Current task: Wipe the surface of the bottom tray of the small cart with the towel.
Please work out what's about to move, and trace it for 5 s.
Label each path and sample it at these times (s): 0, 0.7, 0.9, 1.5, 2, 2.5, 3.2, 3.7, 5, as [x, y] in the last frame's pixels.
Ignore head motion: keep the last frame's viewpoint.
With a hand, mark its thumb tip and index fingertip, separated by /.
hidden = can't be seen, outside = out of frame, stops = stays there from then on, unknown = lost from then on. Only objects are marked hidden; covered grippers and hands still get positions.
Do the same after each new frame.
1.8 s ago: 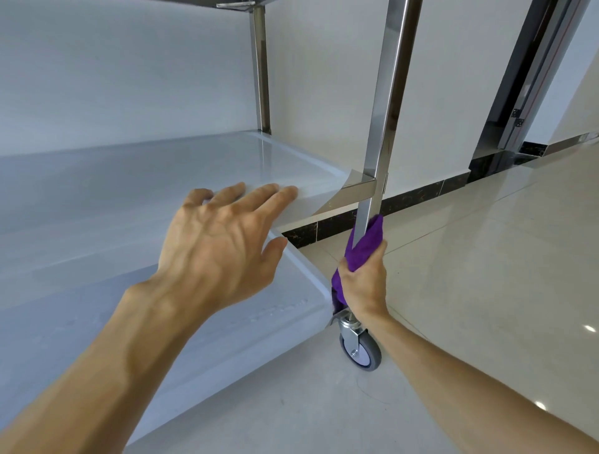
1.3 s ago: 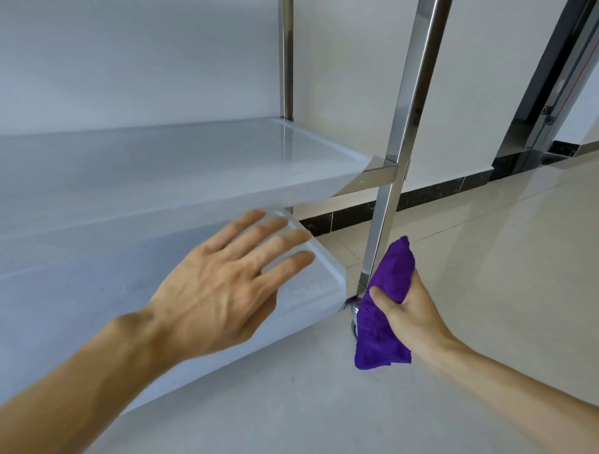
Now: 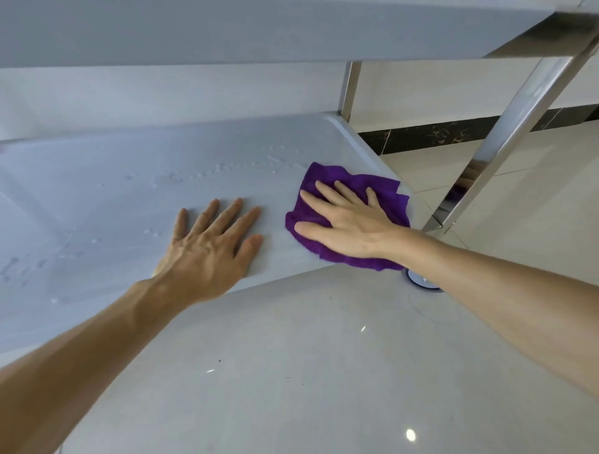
purple towel: [348, 216] [394, 207] [328, 207] [361, 175] [376, 174] [270, 182] [309, 287] [263, 288] [129, 311]
left hand: [255, 233]/[255, 202] [238, 252]/[236, 213] [236, 246]/[234, 210] [238, 244]/[238, 208] [232, 248]/[235, 208] [231, 241]/[221, 205] [283, 243]/[280, 220] [282, 357]/[294, 287] [190, 376]/[199, 281]
right hand: [301, 221]/[303, 189] [359, 189]/[355, 177] [272, 208]/[275, 185] [322, 157]/[329, 158] [349, 158]/[344, 155] [236, 189]/[224, 173] [347, 203]/[328, 197] [352, 229]/[342, 209] [264, 231]/[263, 207]

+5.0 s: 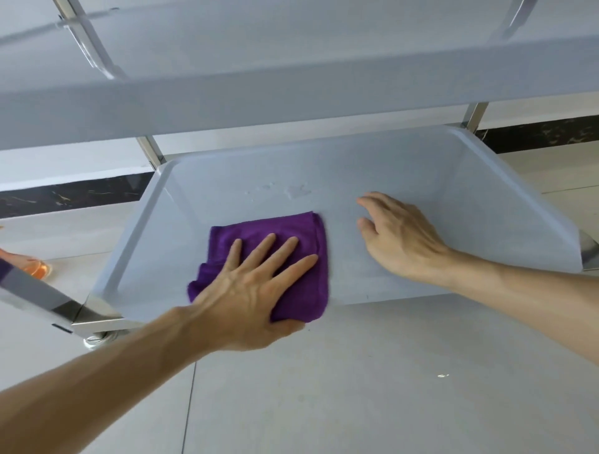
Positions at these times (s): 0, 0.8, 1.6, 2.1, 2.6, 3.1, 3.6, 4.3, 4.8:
purple towel: [264, 267] [157, 291] [240, 245] [315, 197] [243, 190] [390, 183] [235, 185] [259, 211] [181, 223]
left hand: [305, 324]/[314, 251] [185, 308]/[186, 252] [270, 240]/[270, 211] [370, 189]/[349, 176] [276, 180]/[265, 171] [436, 190]/[426, 176] [262, 175]/[256, 166] [282, 190]/[280, 179] [201, 206]/[192, 195]
right hand: [365, 217]/[363, 198] [356, 243]/[356, 221] [357, 248]/[359, 228] [358, 248]/[355, 228] [355, 256]/[354, 235] [358, 257]/[359, 232] [358, 253]/[355, 234] [317, 244]/[317, 215] [322, 237]/[319, 211]

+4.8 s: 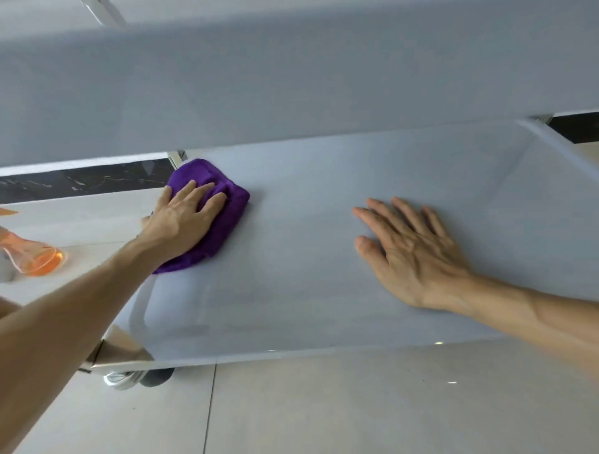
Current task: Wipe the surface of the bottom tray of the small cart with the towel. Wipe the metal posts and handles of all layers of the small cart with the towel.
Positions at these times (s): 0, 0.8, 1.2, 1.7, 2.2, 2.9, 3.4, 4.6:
purple towel: [201, 213] [217, 274] [204, 313] outside outside outside [108, 302] outside
left hand: [224, 194]/[213, 182] [253, 314]/[248, 262] [220, 316]/[226, 287] outside outside [16, 150]/outside [119, 289]/[81, 253] unknown
right hand: [365, 234]/[358, 204] [308, 251]/[307, 223] [272, 251]/[272, 217] [274, 255]/[273, 218] [269, 250]/[273, 214] [277, 250]/[274, 213] [280, 249]/[276, 214] unknown

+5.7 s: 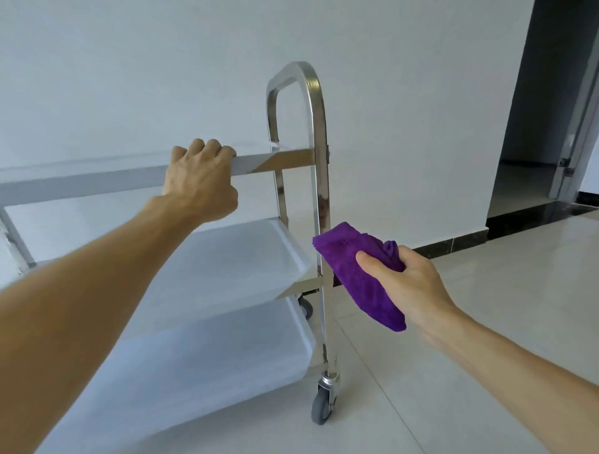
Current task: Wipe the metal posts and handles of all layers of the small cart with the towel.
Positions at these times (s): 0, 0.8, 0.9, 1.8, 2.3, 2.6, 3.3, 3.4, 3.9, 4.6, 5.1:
purple towel: [362, 271] [283, 180] [239, 169] hidden hidden hidden hidden hidden hidden outside outside
right hand: [360, 251]/[370, 263] [278, 135]/[326, 172] [239, 117]/[297, 153] unknown

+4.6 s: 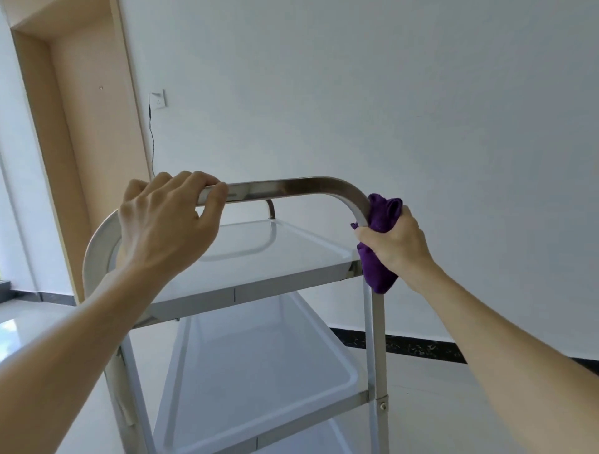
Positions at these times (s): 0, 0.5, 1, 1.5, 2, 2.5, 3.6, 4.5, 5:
purple towel: [378, 239] [379, 257] [370, 360] [370, 313] [375, 402] [376, 403] outside [198, 405] outside
left hand: [216, 180]/[217, 192] [282, 283]/[285, 250] [275, 317]/[275, 272] [274, 327]/[273, 278] [269, 325]/[270, 277] [135, 430]/[145, 403] [35, 371]/[76, 335] [125, 404]/[96, 356] [130, 434]/[99, 376]
right hand: [357, 227]/[377, 216] [358, 244]/[378, 235] [344, 350]/[370, 331] [344, 296]/[371, 289] [356, 386]/[374, 376] [354, 387]/[377, 378] outside/[129, 442] [174, 438]/[196, 383] outside/[163, 439]

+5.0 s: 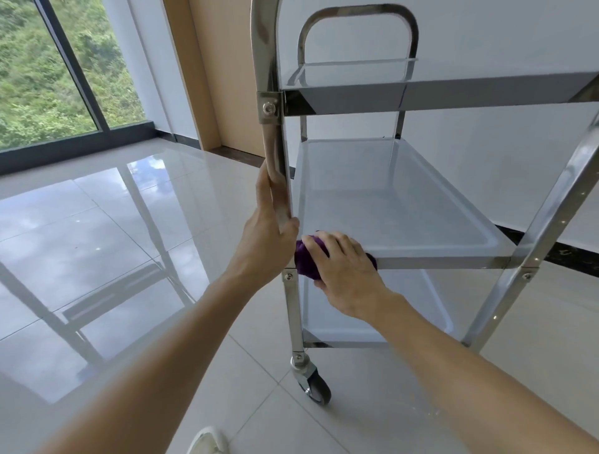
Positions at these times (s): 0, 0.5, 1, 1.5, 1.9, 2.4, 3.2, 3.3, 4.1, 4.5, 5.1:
purple towel: [314, 258] [408, 254] [326, 253] [454, 244] [391, 289] [299, 285] [300, 302] [299, 305] [305, 340] [354, 333] [306, 329]
left hand: [292, 216]/[270, 157] [305, 218]/[278, 158] [296, 221]/[271, 159] [303, 220]/[281, 160] [299, 259]/[299, 255] [296, 244]/[296, 253] [305, 262]/[292, 246] [303, 262]/[291, 247] [299, 318]/[294, 307] [285, 313]/[281, 301] [277, 311]/[273, 307]
right hand: [319, 277]/[308, 234] [417, 277]/[410, 239] [341, 271]/[331, 232] [459, 265]/[463, 228] [385, 304]/[399, 267] [274, 288]/[302, 264] [280, 304]/[300, 279] [280, 312]/[299, 285] [310, 349]/[305, 318] [377, 350]/[360, 319] [314, 336]/[305, 308]

